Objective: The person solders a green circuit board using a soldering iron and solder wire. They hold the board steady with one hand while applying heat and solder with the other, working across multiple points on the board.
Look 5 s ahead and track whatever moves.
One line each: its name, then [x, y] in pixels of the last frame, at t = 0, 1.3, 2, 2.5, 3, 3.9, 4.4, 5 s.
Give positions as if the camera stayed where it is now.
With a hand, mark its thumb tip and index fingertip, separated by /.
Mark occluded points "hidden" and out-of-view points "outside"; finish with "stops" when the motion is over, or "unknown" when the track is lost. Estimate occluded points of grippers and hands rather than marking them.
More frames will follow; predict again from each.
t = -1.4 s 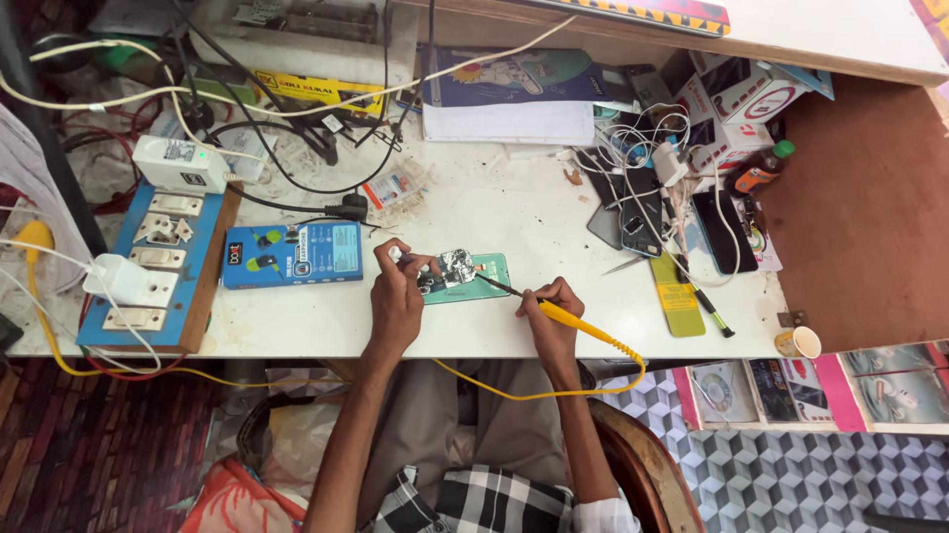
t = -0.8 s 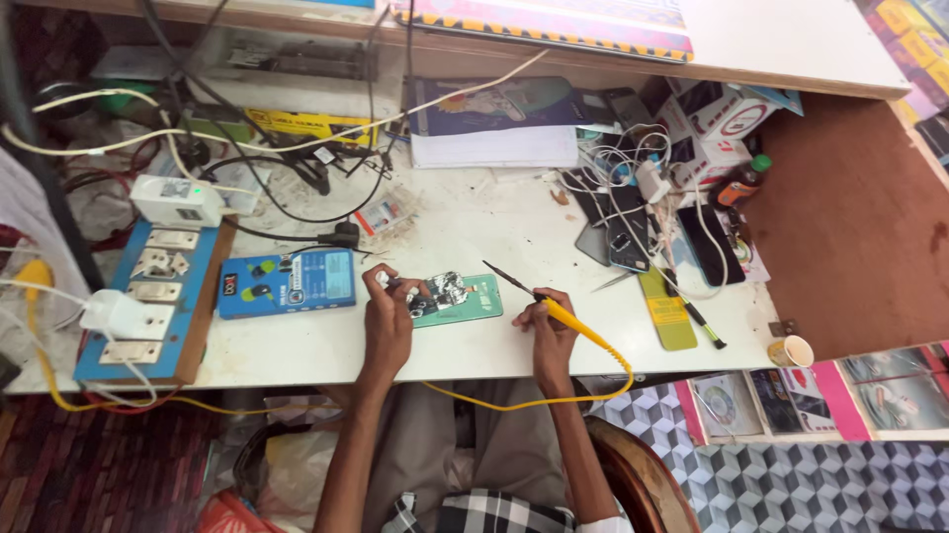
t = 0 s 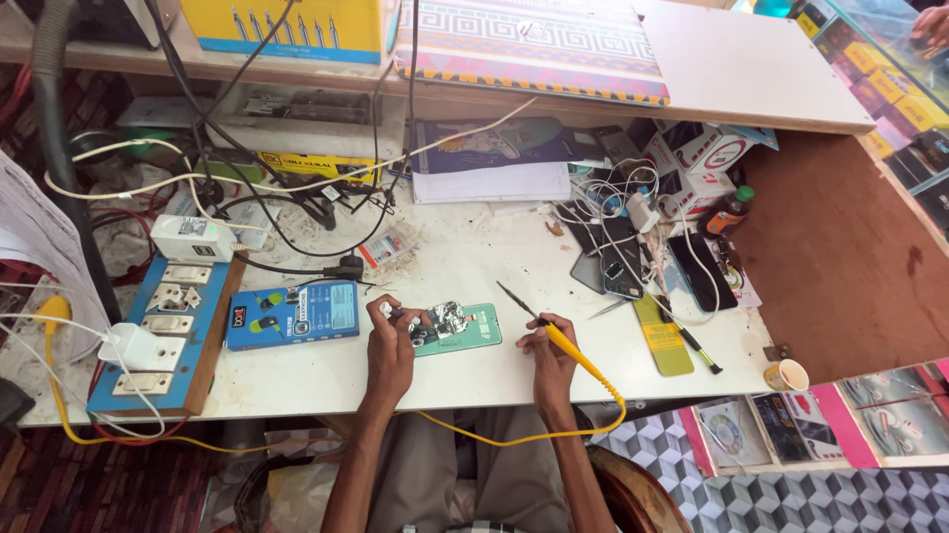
right hand: [539, 327]/[541, 317] [521, 328]/[525, 337] stops

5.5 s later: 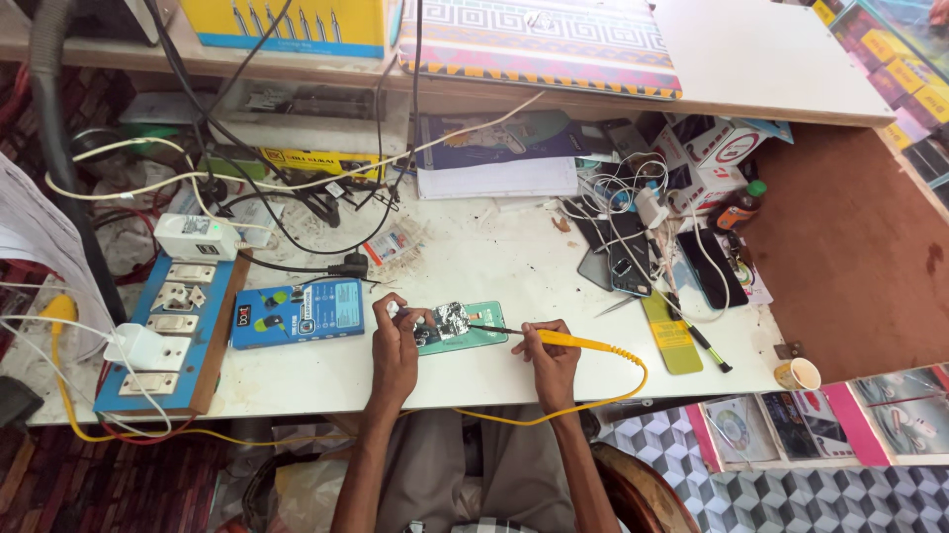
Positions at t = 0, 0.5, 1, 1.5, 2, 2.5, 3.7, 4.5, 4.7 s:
yellow soldering iron: [552, 338] [551, 337] [548, 336] [552, 337] [553, 337] [555, 337] [574, 337] [581, 349] [581, 347]
right hand: [526, 327]/[530, 331] [526, 327]/[530, 331] [524, 328]/[526, 331] [529, 327]/[530, 329] [530, 328]/[531, 331] [533, 327]/[534, 327] [566, 331]/[553, 329] [569, 325]/[556, 335] [575, 325]/[550, 321]

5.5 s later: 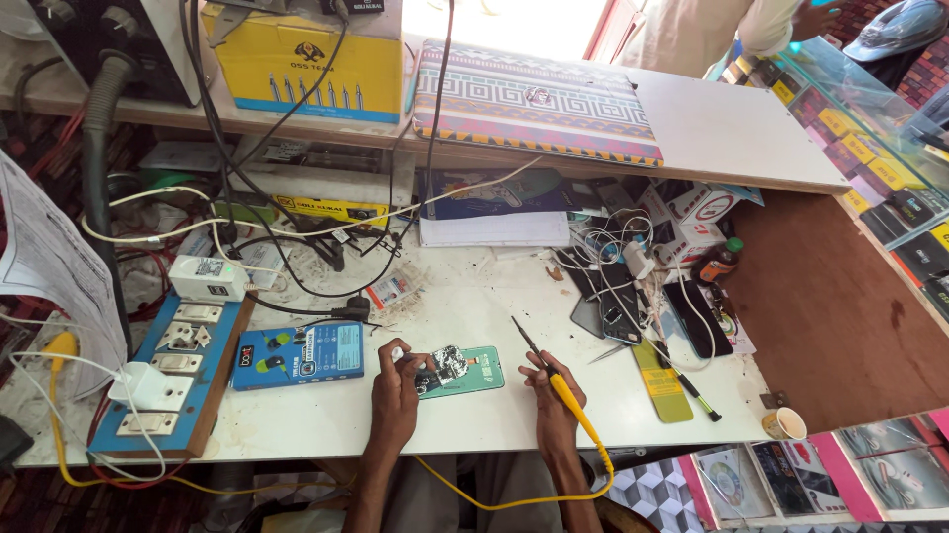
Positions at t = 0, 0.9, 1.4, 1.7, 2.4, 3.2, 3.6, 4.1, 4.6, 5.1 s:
yellow soldering iron: [559, 382] [570, 381] [577, 380] [581, 381] [577, 383] [545, 384] [542, 389] [558, 379] [551, 380] [543, 381]
right hand: [541, 368]/[540, 351] [547, 366]/[545, 354] [560, 367]/[554, 358] [564, 368]/[557, 365] [552, 369]/[549, 369] [513, 376]/[511, 376] [509, 380]/[509, 385] [526, 367]/[521, 367] [521, 372]/[518, 380] [512, 373]/[511, 379]

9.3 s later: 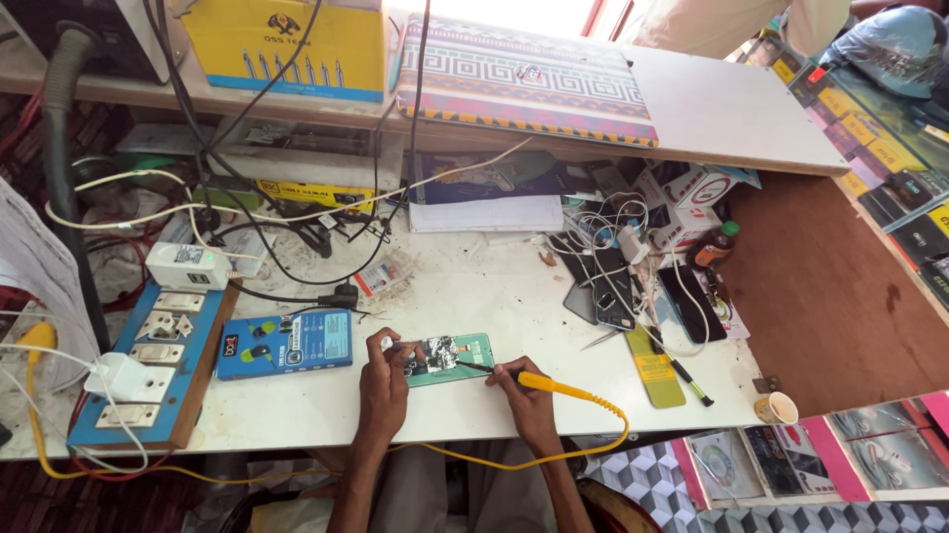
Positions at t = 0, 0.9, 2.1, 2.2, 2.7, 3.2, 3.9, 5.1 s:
right hand: [499, 367]/[498, 376] [503, 370]/[504, 377] [504, 367]/[505, 377] [503, 367]/[505, 377] [503, 368]/[506, 378] [502, 368]/[506, 378] [517, 363]/[514, 361] [514, 362]/[513, 371]

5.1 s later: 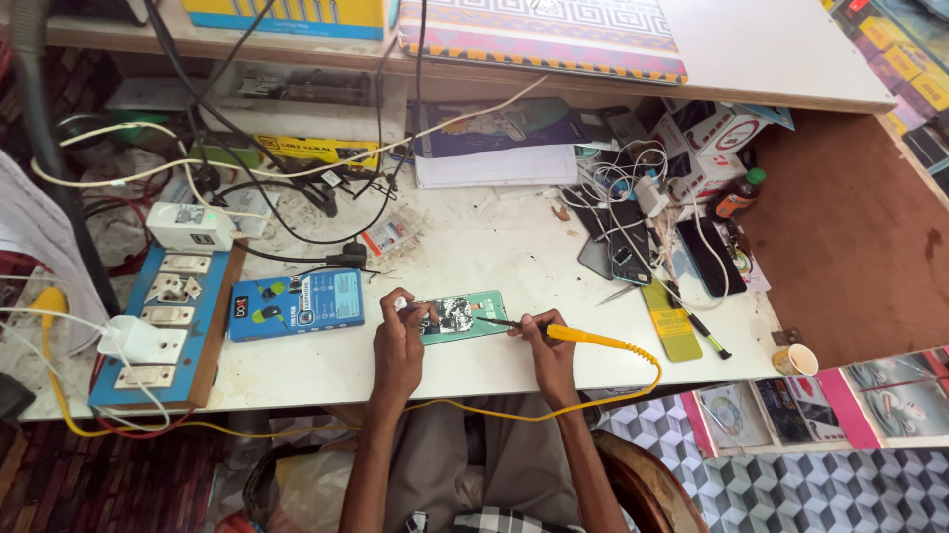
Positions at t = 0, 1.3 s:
right hand: [527, 317]/[527, 326] [522, 325]/[515, 349]

